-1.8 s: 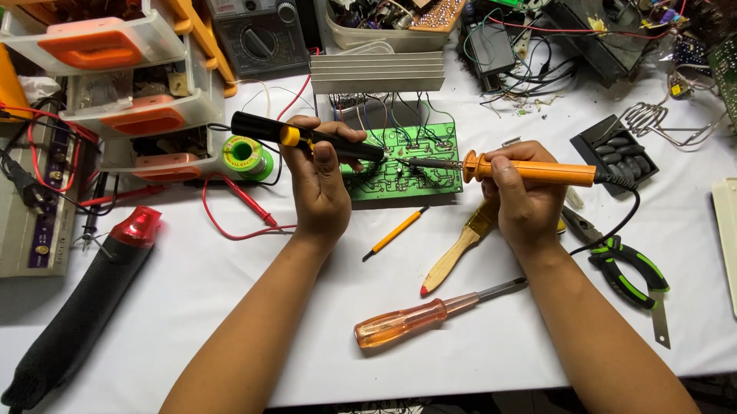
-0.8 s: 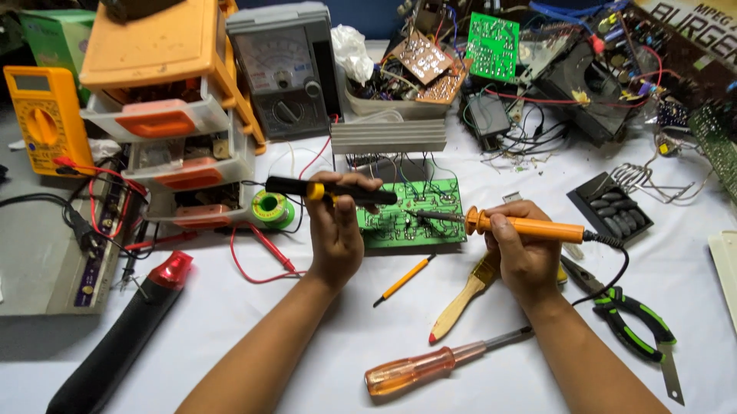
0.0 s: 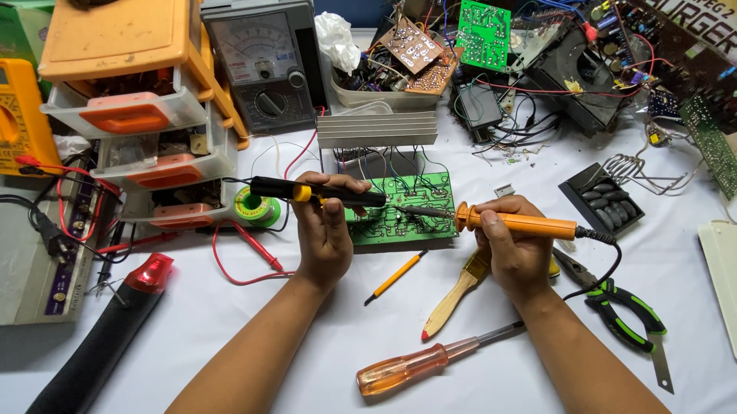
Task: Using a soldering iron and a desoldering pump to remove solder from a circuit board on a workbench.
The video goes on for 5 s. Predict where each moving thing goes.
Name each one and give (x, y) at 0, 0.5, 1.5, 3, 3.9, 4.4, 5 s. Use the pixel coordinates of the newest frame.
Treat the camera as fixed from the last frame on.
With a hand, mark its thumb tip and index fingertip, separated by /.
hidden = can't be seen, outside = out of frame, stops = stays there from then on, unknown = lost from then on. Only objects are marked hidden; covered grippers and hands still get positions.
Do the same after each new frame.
orange soldering iron: (493, 220) (494, 221) (500, 219) (520, 221) (511, 204) (500, 204) (538, 203)
black and yellow desoldering pump: (322, 193) (329, 193) (333, 191) (339, 26) (310, 247) (297, 241) (268, 227)
left hand: (328, 204)/(332, 181) (335, 204)/(336, 182) (332, 199)/(337, 181) outside/(344, 11) (316, 222)/(318, 220) (304, 220)/(307, 220) (248, 212)/(260, 206)
right hand: (491, 213)/(477, 212) (491, 213)/(479, 212) (500, 211)/(486, 211) (515, 213)/(504, 215) (517, 195)/(501, 196) (506, 192)/(492, 194) (550, 195)/(529, 190)

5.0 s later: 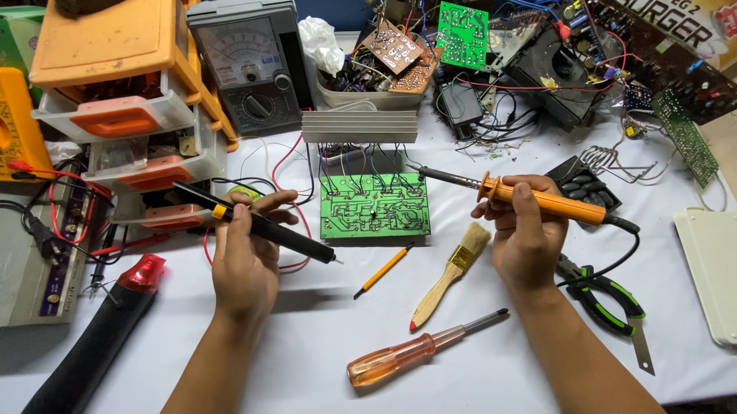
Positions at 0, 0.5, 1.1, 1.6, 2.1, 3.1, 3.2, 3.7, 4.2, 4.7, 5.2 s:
orange soldering iron: (514, 193) (561, 166) (525, 196) (521, 199) stops
black and yellow desoldering pump: (256, 224) (273, 163) (338, 162) (357, 164) (364, 167) (362, 167) (362, 167) (362, 166) (362, 167) (372, 144) (377, 147)
left hand: (235, 210)/(247, 204) (257, 153)/(256, 131) (342, 168)/(343, 146) (360, 170)/(361, 149) (370, 172)/(370, 156) (367, 172)/(369, 157) (368, 171)/(370, 156) (368, 171)/(370, 157) (368, 171)/(370, 157) (382, 150)/(380, 133) (388, 152)/(386, 137)
right hand: (524, 186)/(505, 182) (576, 153)/(558, 156) (532, 184)/(515, 187) (529, 187)/(512, 193) stops

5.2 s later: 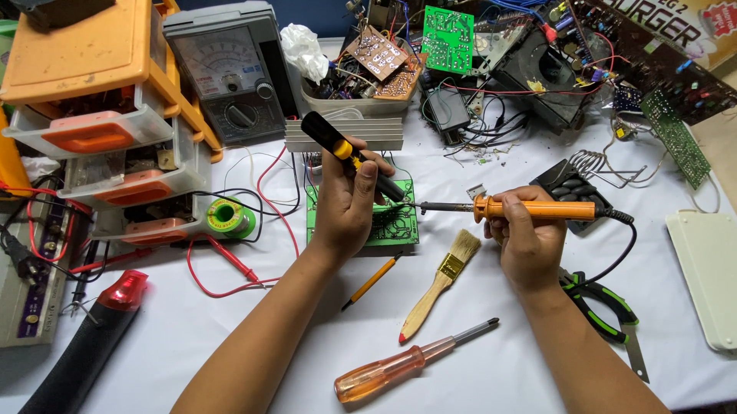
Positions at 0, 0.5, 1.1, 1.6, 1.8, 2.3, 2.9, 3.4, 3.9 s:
orange soldering iron: (504, 208) (504, 208) (524, 206) (524, 208) (523, 210) stops
black and yellow desoldering pump: (356, 159) (360, 161) (342, 151) (285, 84) (280, 52) (287, 38) (303, 39) (287, 27) (281, 36)
left hand: (367, 163)/(366, 148) (372, 166)/(371, 152) (347, 155)/(348, 135) (207, 50)/(272, 64) outside/(270, 36) outside/(291, 14) outside/(312, 0) outside (266, 4)/outside
right hand: (510, 196)/(494, 201) (509, 194)/(493, 200) (532, 191)/(516, 197) (533, 195)/(522, 200) (531, 198)/(521, 203) (529, 198)/(517, 204) stops

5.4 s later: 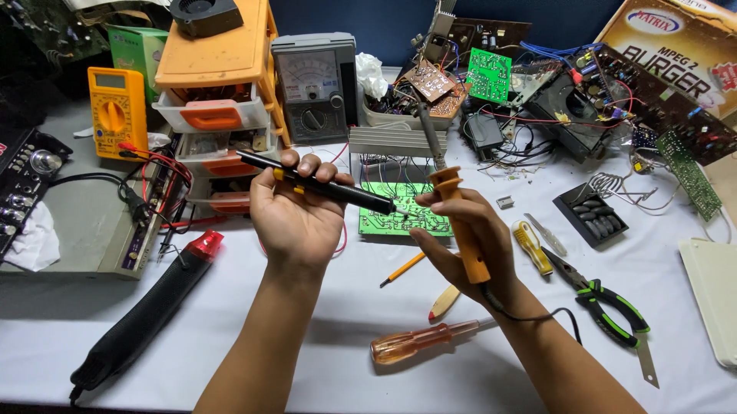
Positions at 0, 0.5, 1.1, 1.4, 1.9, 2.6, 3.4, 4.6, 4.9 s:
orange soldering iron: (450, 198) (439, 191) (481, 187) (483, 190) (485, 195) (507, 200) (545, 194) (555, 194) (548, 195)
black and yellow desoldering pump: (319, 185) (317, 183) (378, 220) (412, 235) (407, 233) (350, 223) (383, 90) (389, 92) (402, 60)
left hand: (275, 166)/(288, 162) (274, 166)/(286, 163) (421, 227)/(414, 197) (432, 233)/(437, 203) (430, 236)/(428, 218) (349, 216)/(359, 218) (375, 112)/(368, 114) (383, 111)/(374, 106) (403, 90)/(406, 74)
right hand: (413, 233)/(434, 208) (411, 216)/(422, 201) (441, 222)/(471, 195) (441, 230)/(472, 200) (448, 233)/(478, 203) (481, 233)/(505, 207) (519, 223)/(543, 203) (533, 218)/(556, 205) (544, 207)/(553, 196)

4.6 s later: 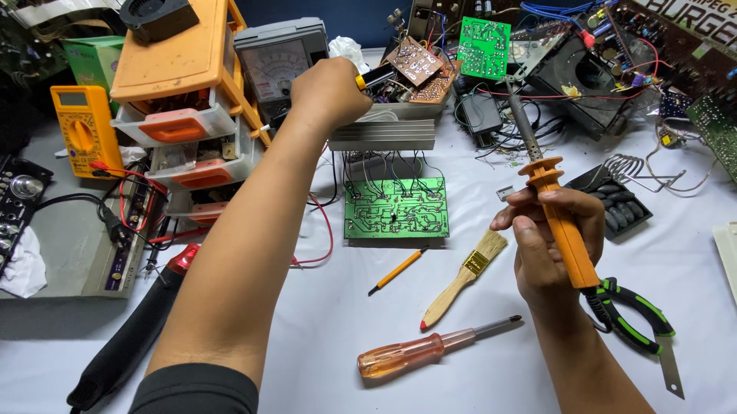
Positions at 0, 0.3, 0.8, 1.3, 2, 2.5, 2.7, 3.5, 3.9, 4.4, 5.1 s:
orange soldering iron: (548, 190) (539, 192) (543, 180) (540, 200) (536, 217) stops
black and yellow desoldering pump: (364, 79) (356, 46) (261, 182) (258, 196) (271, 200) (273, 199) (273, 199) (274, 198) (273, 198) (289, 188) (398, 137)
left hand: (359, 101)/(349, 96) (360, 82)/(365, 61) (270, 177)/(257, 156) (246, 201)/(257, 164) (266, 208)/(273, 187) (272, 205)/(276, 189) (271, 205)/(276, 190) (273, 204)/(280, 189) (273, 205)/(279, 189) (289, 196)/(297, 183) (410, 142)/(411, 131)
right hand: (524, 219)/(548, 203) (534, 207)/(544, 194) (553, 195)/(543, 171) (553, 198)/(545, 190) (535, 202)/(537, 217) (529, 201)/(532, 218) (532, 202)/(532, 219) (531, 201)/(531, 218) (535, 201)/(537, 216) (533, 203)/(534, 218) (533, 201)/(525, 212)

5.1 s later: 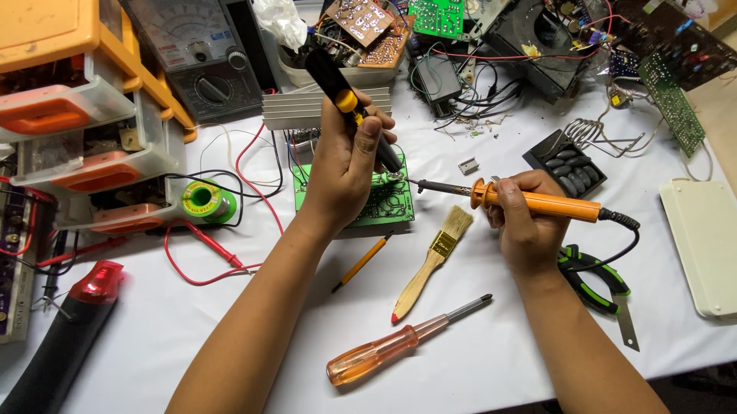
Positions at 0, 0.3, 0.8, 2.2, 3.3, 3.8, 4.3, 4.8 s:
black and yellow desoldering pump: (356, 114) (351, 113) (365, 121) outside (267, 8) (235, 13) (211, 170) (218, 195)
left hand: (371, 121)/(371, 105) (365, 120)/(367, 106) (379, 128)/(380, 115) outside outside outside (208, 187)/(198, 131) (218, 208)/(236, 176)
right hand: (506, 178)/(497, 189) (508, 177)/(498, 188) (506, 178)/(496, 188) (523, 180)/(520, 194) (523, 181)/(520, 195) (522, 180)/(518, 194) (507, 183)/(503, 196) (496, 180)/(484, 185)

